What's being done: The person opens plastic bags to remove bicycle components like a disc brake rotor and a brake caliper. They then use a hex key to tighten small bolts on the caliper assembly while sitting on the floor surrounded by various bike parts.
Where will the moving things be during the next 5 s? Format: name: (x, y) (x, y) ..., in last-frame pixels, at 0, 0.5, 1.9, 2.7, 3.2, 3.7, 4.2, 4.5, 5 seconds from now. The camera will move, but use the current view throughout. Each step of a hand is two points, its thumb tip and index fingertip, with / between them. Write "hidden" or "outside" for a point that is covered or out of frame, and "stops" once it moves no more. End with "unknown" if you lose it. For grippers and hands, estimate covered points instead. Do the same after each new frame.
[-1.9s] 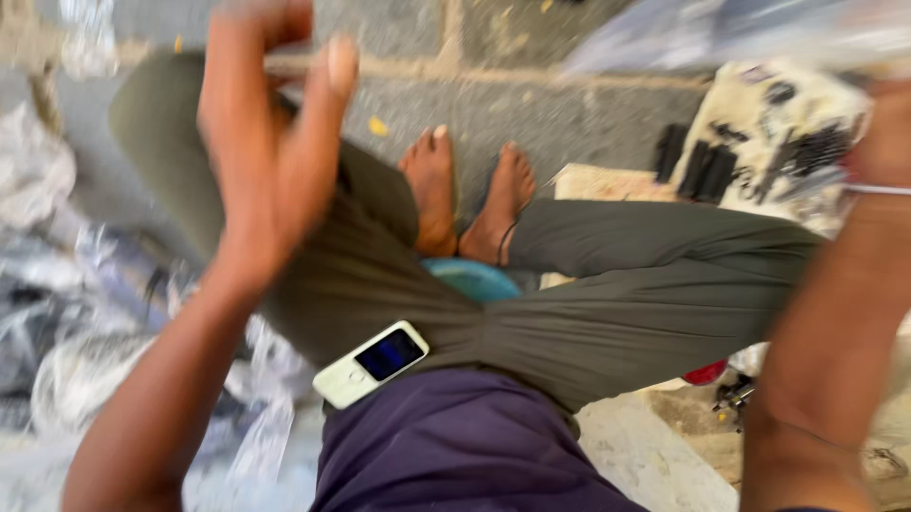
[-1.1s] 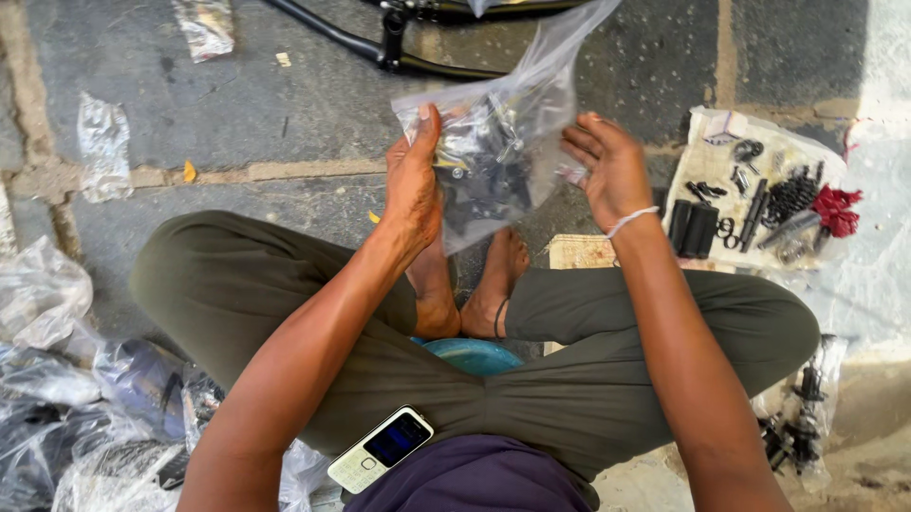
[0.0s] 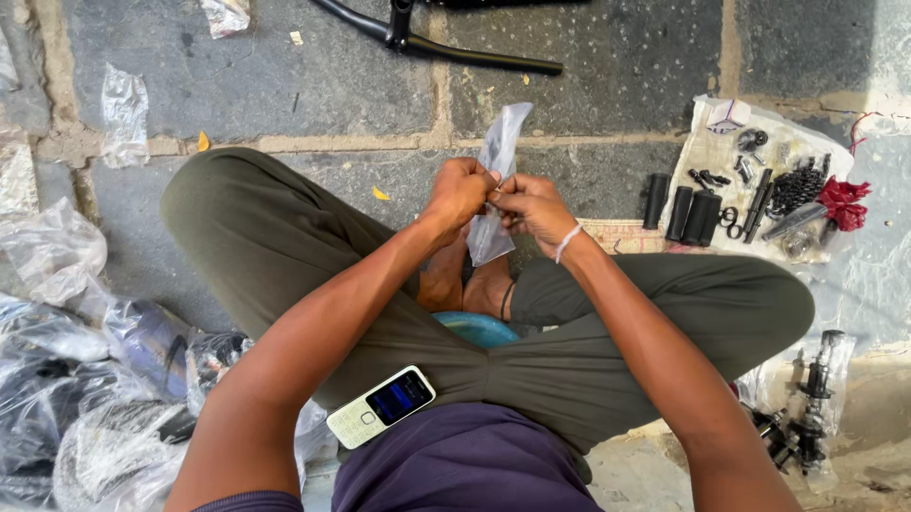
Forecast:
large clear plastic bag: (494, 182) (495, 191) (489, 187) (495, 164) (476, 159) (477, 160) (528, 195) (476, 174) (472, 175)
green-handled screwdriver: hidden hidden hidden hidden (728, 262) (632, 240) (581, 197) (535, 159) (495, 156)
left hand: (496, 178)/(490, 187) (475, 179)/(472, 179) (475, 221)/(469, 227) (479, 195)/(472, 193) (450, 195)/(448, 191) (458, 185)/(456, 176) (507, 222)/(501, 205) (464, 217)/(465, 214) (456, 211)/(450, 204)
right hand: (496, 198)/(501, 204) (505, 196)/(508, 203) (491, 213)/(509, 213) (482, 249)/(472, 223) (840, 346)/(834, 343) (653, 247)/(659, 248) (609, 201)/(615, 184) (571, 207)/(568, 187) (503, 205)/(506, 194)

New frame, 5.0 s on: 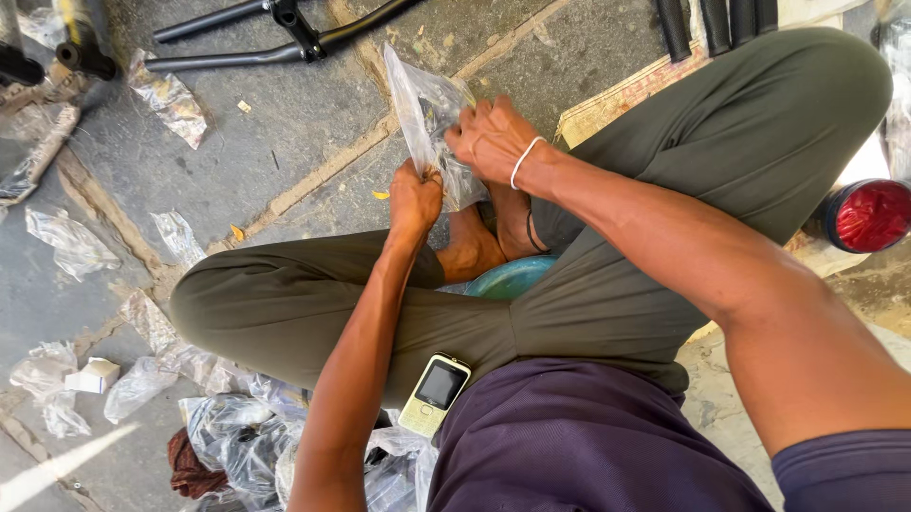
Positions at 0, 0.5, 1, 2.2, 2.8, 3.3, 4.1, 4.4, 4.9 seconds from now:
large clear plastic bag: (431, 131) (411, 142) (430, 126) (458, 155) (442, 146) (434, 146) (447, 141) (450, 141) (433, 96)
green-handled screwdriver: (448, 97) (421, 112) (438, 124) (482, 138) (488, 137) (488, 129) (483, 171) (487, 94) (522, 61)
left hand: (435, 173)/(431, 168) (417, 185)/(404, 180) (442, 173)/(435, 160) (439, 125)/(429, 114) (465, 153)/(454, 127) (465, 147)/(447, 121) (427, 100)/(425, 73) (438, 88)/(438, 83) (355, 106)/(358, 105)
right hand: (474, 144)/(474, 130) (441, 117)/(455, 111) (470, 118)/(466, 107) (469, 160)/(472, 168) (477, 165)/(471, 156) (469, 166)/(462, 160) (466, 181)/(480, 180) (467, 114)/(492, 106) (520, 65)/(530, 65)

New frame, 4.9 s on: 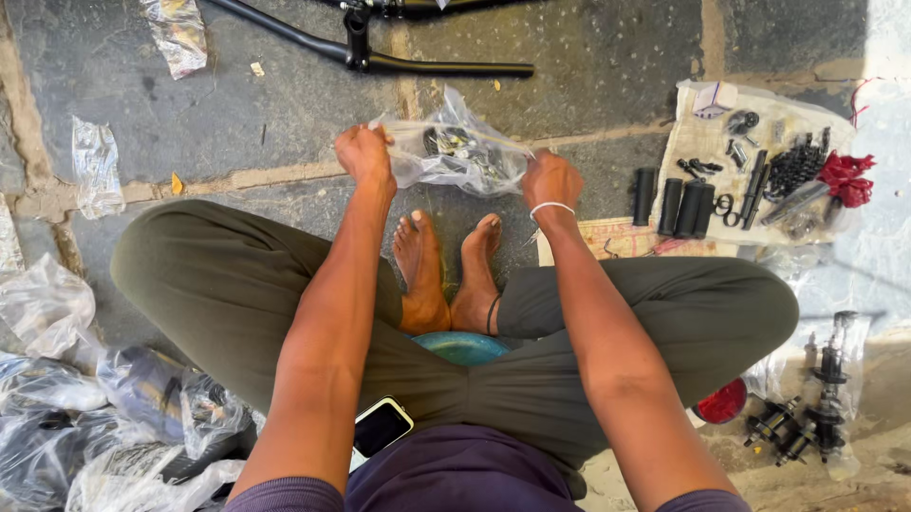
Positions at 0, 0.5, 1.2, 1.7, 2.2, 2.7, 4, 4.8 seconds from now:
large clear plastic bag: (453, 149) (449, 155) (442, 162) (458, 140) (480, 126) (515, 121) hidden hidden
yellow disc brake rotor: hidden (449, 158) (456, 167) (458, 138) (477, 121) (454, 113) stops
brake caliper with coiled cable: (455, 145) (449, 154) (456, 158) (436, 160) (415, 163) (399, 164) (374, 150) (374, 150)
green-handled screwdriver: (530, 155) (552, 189) (526, 194) (515, 137) (560, 84) (574, 89) (494, 110) hidden
left hand: (378, 125)/(382, 125) (383, 146)/(368, 136) (437, 141)/(427, 142) (409, 118)/(445, 120) (398, 143)/(382, 142) (382, 147)/(368, 148) (203, 21)/(222, 30) outside/(283, 30)
right hand: (534, 158)/(540, 162) (545, 150)/(543, 150) (513, 164)/(518, 170) (479, 113)/(491, 121) (516, 85)/(539, 94) (532, 61)/(550, 66) (491, 119)/(498, 110) (475, 112)/(474, 101)

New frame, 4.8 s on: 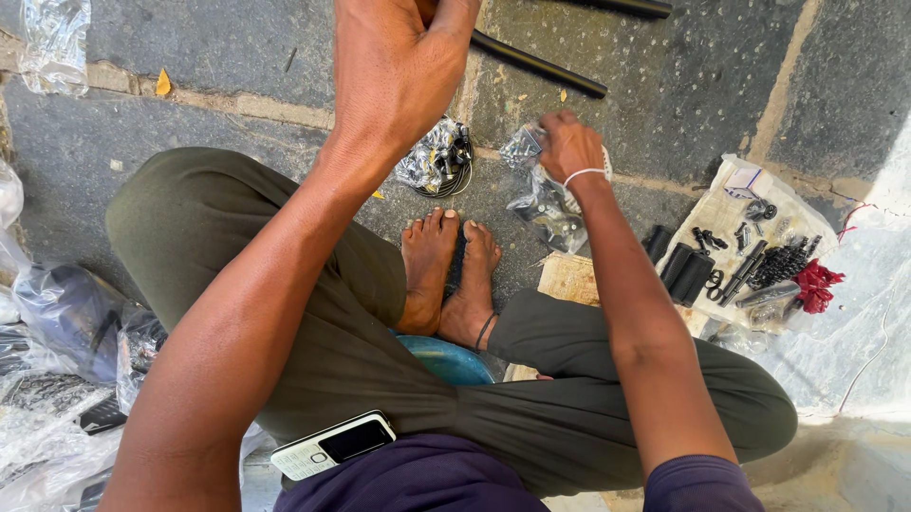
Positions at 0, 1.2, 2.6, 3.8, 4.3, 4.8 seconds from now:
small clear brake lever bag: (552, 213) (552, 213) (528, 157) (534, 152) (528, 187) (512, 248)
tiny packet of bolts: (522, 145) (756, 206) hidden hidden hidden hidden
green-handled screwdriver: hidden hidden (589, 304) (602, 162) (607, 165) (744, 166)
left hand: outside/(446, 32) (520, 24)/(508, 51) (557, 165)/(607, 153) (528, 204)/(552, 178) (591, 219)/(581, 190) (541, 241)/(564, 236)
right hand: (543, 141)/(545, 127) (736, 205)/(748, 202) (591, 249)/(569, 250) (602, 191)/(617, 169) (609, 215)/(632, 181) (740, 168)/(728, 177)

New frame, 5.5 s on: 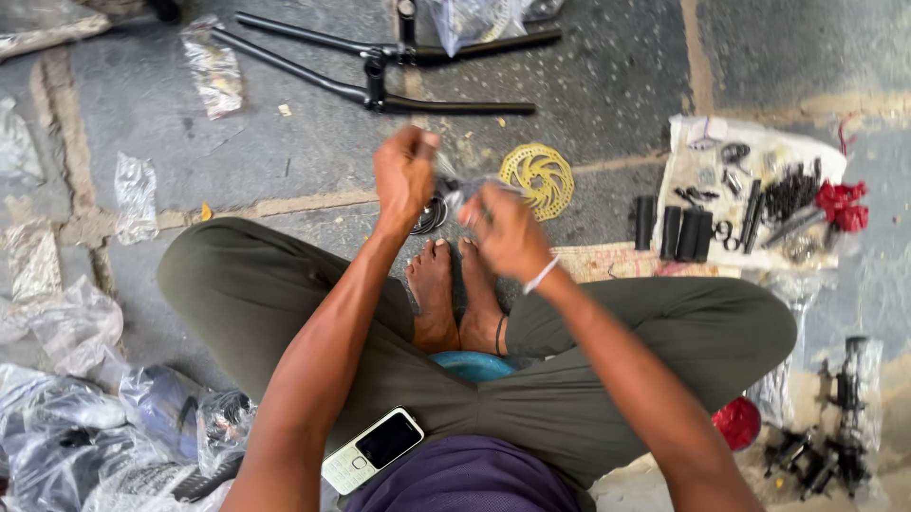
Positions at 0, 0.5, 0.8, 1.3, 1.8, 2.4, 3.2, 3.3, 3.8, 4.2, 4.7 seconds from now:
small clear brake lever bag: (448, 182) (428, 191) (457, 214) (474, 168) (377, 114) hidden hidden hidden hidden hidden hidden
green-handled screwdriver: (568, 143) (513, 183) (478, 208) (528, 208) (584, 208) (552, 210) (536, 196) (535, 195) (504, 183) (507, 203) (492, 187)
black brake lever: hidden hidden hidden hidden (545, 161) (501, 178) (463, 197) (474, 194) (471, 174) (485, 131) (483, 131)
black brake lever: hidden hidden hidden hidden (721, 180) (570, 212) (529, 206) (527, 208) (491, 225) stops
left hand: (429, 134)/(426, 140) (385, 117)/(394, 123) (436, 123)/(447, 136) (472, 151)/(457, 155) (300, 114)/(301, 109) (507, 187)/(498, 194) (463, 190)/(466, 197) (471, 191)/(474, 193) (469, 165)/(474, 173) (478, 157)/(471, 129) (455, 141)/(460, 134)
right hand: (464, 208)/(474, 214) (454, 216)/(474, 223) (448, 230)/(462, 188) (463, 192)/(484, 172) (626, 152)/(596, 141) (580, 132)/(527, 160) (524, 195)/(535, 208) (529, 193)/(538, 207) (487, 191)/(488, 179) (500, 174)/(490, 159) (483, 193)/(478, 193)

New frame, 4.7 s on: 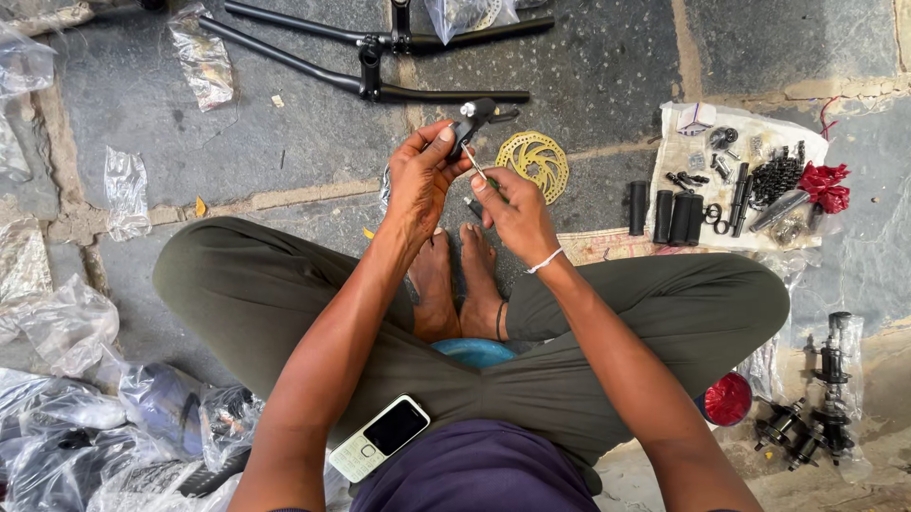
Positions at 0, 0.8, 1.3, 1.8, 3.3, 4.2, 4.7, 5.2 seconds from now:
green-handled screwdriver: (483, 176) (495, 195) (505, 203) (502, 191) hidden (513, 217) stops
black brake lever: (473, 122) (472, 120) (479, 130) (406, 122) (394, 169) (392, 175) (402, 158) (461, 132)
left hand: (445, 132)/(451, 126) (445, 133)/(450, 124) (455, 144)/(457, 132) (393, 131)/(393, 130) (374, 178)/(383, 176) (374, 185)/(373, 182) (384, 168)/(379, 163) (449, 144)/(442, 131)
right hand: (474, 181)/(469, 183) (493, 178)/(467, 190) (492, 189)/(481, 177) (503, 207)/(509, 198) (639, 333)/(651, 324) (646, 309)/(649, 297) (653, 310)/(654, 308) (874, 147)/(856, 154)

